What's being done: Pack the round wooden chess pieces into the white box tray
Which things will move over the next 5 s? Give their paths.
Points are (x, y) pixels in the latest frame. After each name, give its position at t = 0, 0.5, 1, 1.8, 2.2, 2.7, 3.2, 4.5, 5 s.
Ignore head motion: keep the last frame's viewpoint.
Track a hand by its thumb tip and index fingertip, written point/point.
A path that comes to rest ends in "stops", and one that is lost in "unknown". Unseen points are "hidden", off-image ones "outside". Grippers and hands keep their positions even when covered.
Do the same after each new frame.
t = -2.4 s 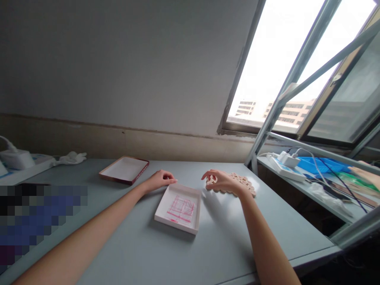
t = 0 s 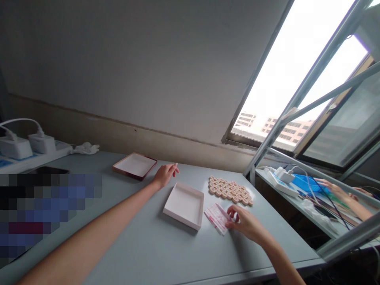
white box tray: (185, 205) (185, 205) (185, 205) (186, 206) (186, 206) (186, 205) (186, 205) (190, 198) (189, 198)
folded red-printed chessboard sheet: (218, 218) (212, 202) (185, 199) (186, 203) (185, 203) (187, 201) stops
left hand: (177, 163)/(179, 173) (185, 166)/(185, 175) (186, 167)/(185, 177) (186, 194)/(191, 186) (184, 194)/(191, 187) (186, 186)/(191, 184) (186, 181)/(186, 179) (180, 175)/(175, 182) (184, 183)/(181, 182)
right hand: (228, 222)/(228, 216) (217, 195)/(219, 188) (196, 196)/(196, 193) (197, 199)/(192, 197) (190, 193)/(189, 191) unknown

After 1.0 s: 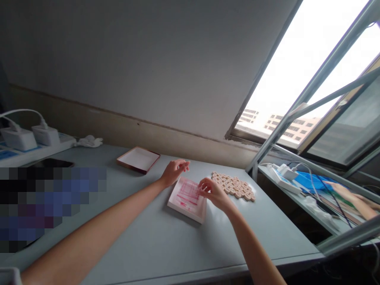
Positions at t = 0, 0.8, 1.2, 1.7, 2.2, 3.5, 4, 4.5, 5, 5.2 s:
white box tray: (188, 199) (190, 202) (189, 202) (189, 201) (189, 201) (194, 195) (193, 194) (194, 194) (192, 196) (192, 197)
round wooden chess piece: hidden hidden hidden hidden hidden hidden hidden (216, 178) (196, 180) (193, 180)
left hand: (189, 163)/(188, 173) (189, 190)/(194, 182) (187, 190)/(194, 183) (189, 182)/(194, 180) (189, 177)/(189, 175) (183, 171)/(178, 178) (187, 179)/(184, 178) stops

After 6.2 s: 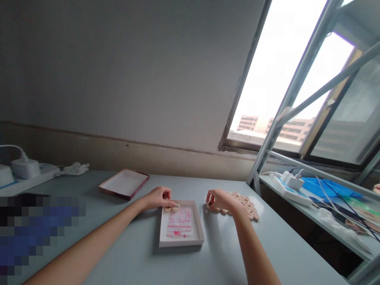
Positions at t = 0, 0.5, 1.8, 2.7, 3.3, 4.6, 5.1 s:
round wooden chess piece: (208, 206) (181, 207) stops
round wooden chess piece: hidden hidden (208, 199) (192, 206) stops
round wooden chess piece: hidden hidden hidden (209, 200) (172, 212) stops
right hand: (214, 209)/(208, 205) (185, 209)/(179, 203) (208, 205)/(207, 202) (210, 198)/(207, 194) (175, 220)/(171, 213) (179, 220)/(180, 214) (181, 223)/(182, 219)

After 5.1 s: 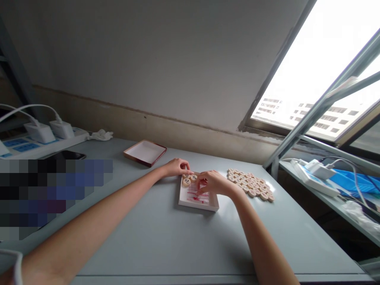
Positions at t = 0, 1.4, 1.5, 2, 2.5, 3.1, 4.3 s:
round wooden chess piece: hidden (231, 179) (228, 177) (195, 182) stops
round wooden chess piece: hidden hidden hidden hidden hidden (232, 174) (202, 183)
right hand: (198, 192)/(199, 189) (232, 181)/(232, 179) (226, 178)/(227, 177) (197, 187)/(195, 182) (196, 186)/(198, 186) (231, 175)/(232, 174) (204, 188)/(204, 185)

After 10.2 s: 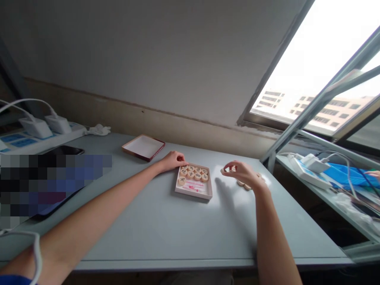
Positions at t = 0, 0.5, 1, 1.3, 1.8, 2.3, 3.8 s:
round wooden chess piece: hidden hidden hidden hidden (232, 172) (200, 180) (198, 183)
left hand: (190, 164)/(184, 165) (189, 164)/(184, 166) (189, 164)/(184, 165) (190, 163)/(185, 166) (190, 164)/(184, 165) (192, 165)/(189, 162) (192, 167)/(192, 165)

